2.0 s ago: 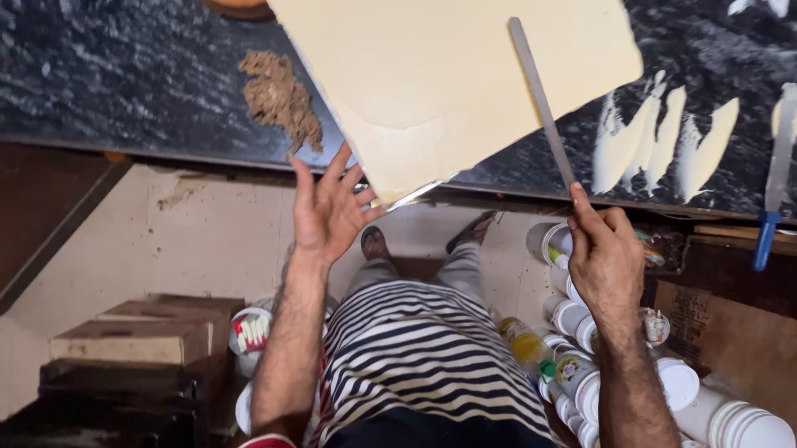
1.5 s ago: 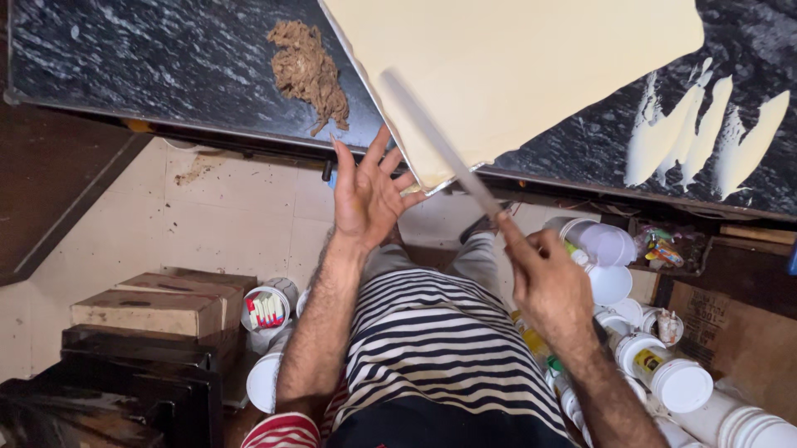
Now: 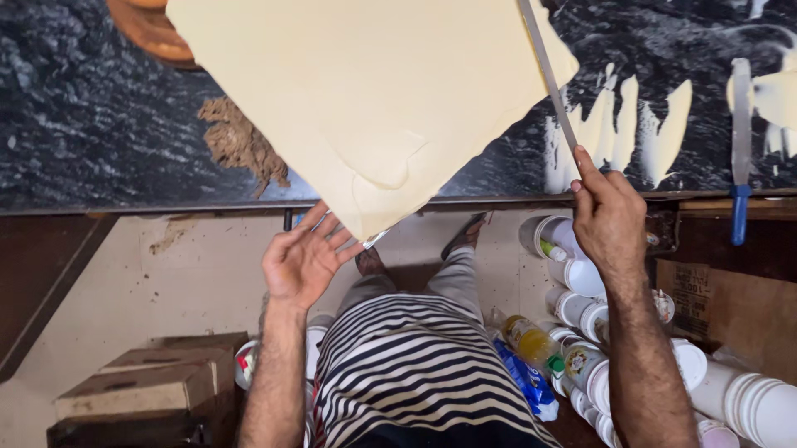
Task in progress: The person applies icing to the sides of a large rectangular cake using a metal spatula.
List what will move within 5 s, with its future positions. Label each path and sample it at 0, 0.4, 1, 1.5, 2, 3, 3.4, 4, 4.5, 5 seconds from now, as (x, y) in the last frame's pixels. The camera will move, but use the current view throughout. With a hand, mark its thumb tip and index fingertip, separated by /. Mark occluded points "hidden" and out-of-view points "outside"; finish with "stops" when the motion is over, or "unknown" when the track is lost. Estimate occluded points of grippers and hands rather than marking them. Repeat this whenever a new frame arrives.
large rectangular cream-iced cake on foil board: (367, 68) (403, 89) (385, 50) (377, 48) (373, 58) (397, 64) (388, 52) (375, 69) (412, 86) (395, 66)
long metal spatula with black handle: (554, 93) (471, 142) (591, 92) (598, 127) (577, 108) (398, 197) (620, 89) (566, 111) (423, 172) (581, 98)
left hand: (294, 226)/(333, 196) (336, 254)/(357, 192) (394, 260)/(390, 201) (222, 216)/(298, 184) (241, 208)/(332, 187) (312, 214)/(378, 185) (277, 209)/(352, 182) (252, 213)/(338, 187) (289, 218)/(371, 189) (337, 210)/(401, 193)
right hand: (576, 184)/(578, 150) (518, 226)/(511, 188) (573, 210)/(582, 178) (576, 216)/(593, 181) (597, 193)/(600, 159) (476, 276)/(464, 241) (612, 214)/(627, 175) (577, 200)/(580, 167) (482, 257)/(470, 220) (579, 232)/(583, 194)

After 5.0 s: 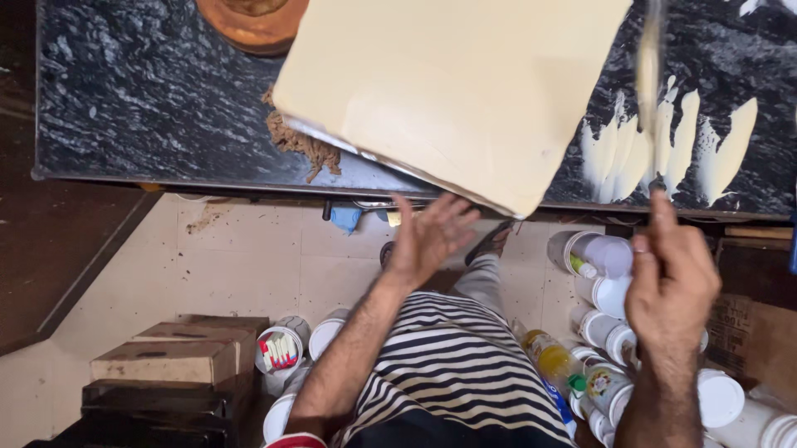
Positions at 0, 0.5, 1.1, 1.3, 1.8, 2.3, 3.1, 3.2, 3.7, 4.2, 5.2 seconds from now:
large rectangular cream-iced cake on foil board: (458, 62) (446, 74) (471, 88) (478, 78) (403, 45) (389, 76) (447, 31) (475, 25) (457, 50) (476, 70) (500, 62)
long metal spatula with black handle: (651, 106) (644, 144) (471, 193) (439, 236) (728, 218) (604, 149) (780, 140) (777, 131) (646, 208) (507, 127) (568, 212)
left hand: (387, 198)/(447, 188) (287, 196)/(367, 172) (327, 205)/(399, 181) (337, 200)/(407, 181) (416, 217)/(421, 211) (478, 196)/(441, 166) (457, 194)/(451, 182) (417, 198)/(430, 184) (380, 206)/(427, 176) (316, 160)/(346, 119) (310, 174)/(348, 137)
right hand: (634, 242)/(643, 203) (641, 238)/(654, 205) (525, 279)/(515, 241) (514, 300)/(500, 259) (701, 254)/(710, 239) (606, 219)/(622, 193) (743, 210)/(758, 186) (715, 220)/(728, 201) (656, 256)/(646, 242) (605, 195)/(581, 171) (675, 243)/(644, 222)

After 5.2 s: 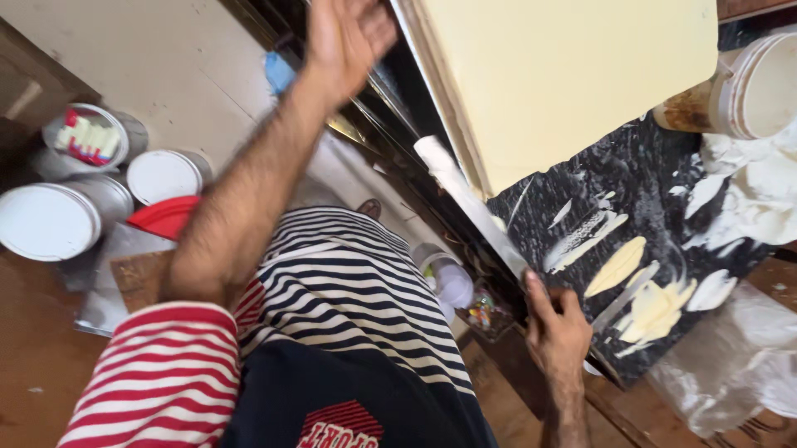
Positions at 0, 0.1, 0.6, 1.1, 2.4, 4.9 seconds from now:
large rectangular cream-iced cake on foil board: (560, 56) (553, 46) (562, 16) outside hidden (555, 54)
long metal spatula with black handle: (488, 227) (534, 227) (548, 220) (648, 237) (460, 208) (605, 219)
left hand: outside outside/(389, 16) (360, 83)/(431, 116) outside/(357, 0) unknown
right hand: (535, 303)/(535, 273) (544, 298)/(555, 276) (505, 279)/(530, 259) (569, 304)/(594, 280) (527, 284)/(509, 248) (553, 310)/(576, 290)

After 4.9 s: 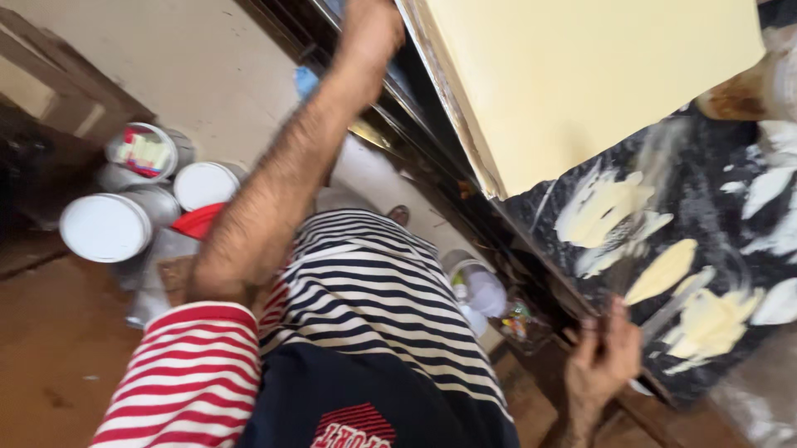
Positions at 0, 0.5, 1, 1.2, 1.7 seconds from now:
large rectangular cream-iced cake on foil board: (575, 60) (501, 56) (543, 41) (545, 39) (589, 51)
long metal spatula with black handle: (638, 224) (614, 206) (634, 223) (756, 221) (531, 85)
left hand: (395, 29)/(390, 18) (445, 198)/(444, 144) (391, 147)/(399, 110) (372, 126)/(370, 81) (386, 44)/outside
right hand: (586, 319)/(609, 298) (560, 268)/(580, 249) (565, 271)/(589, 254) (652, 278)/(699, 261) (602, 189)/(581, 154)

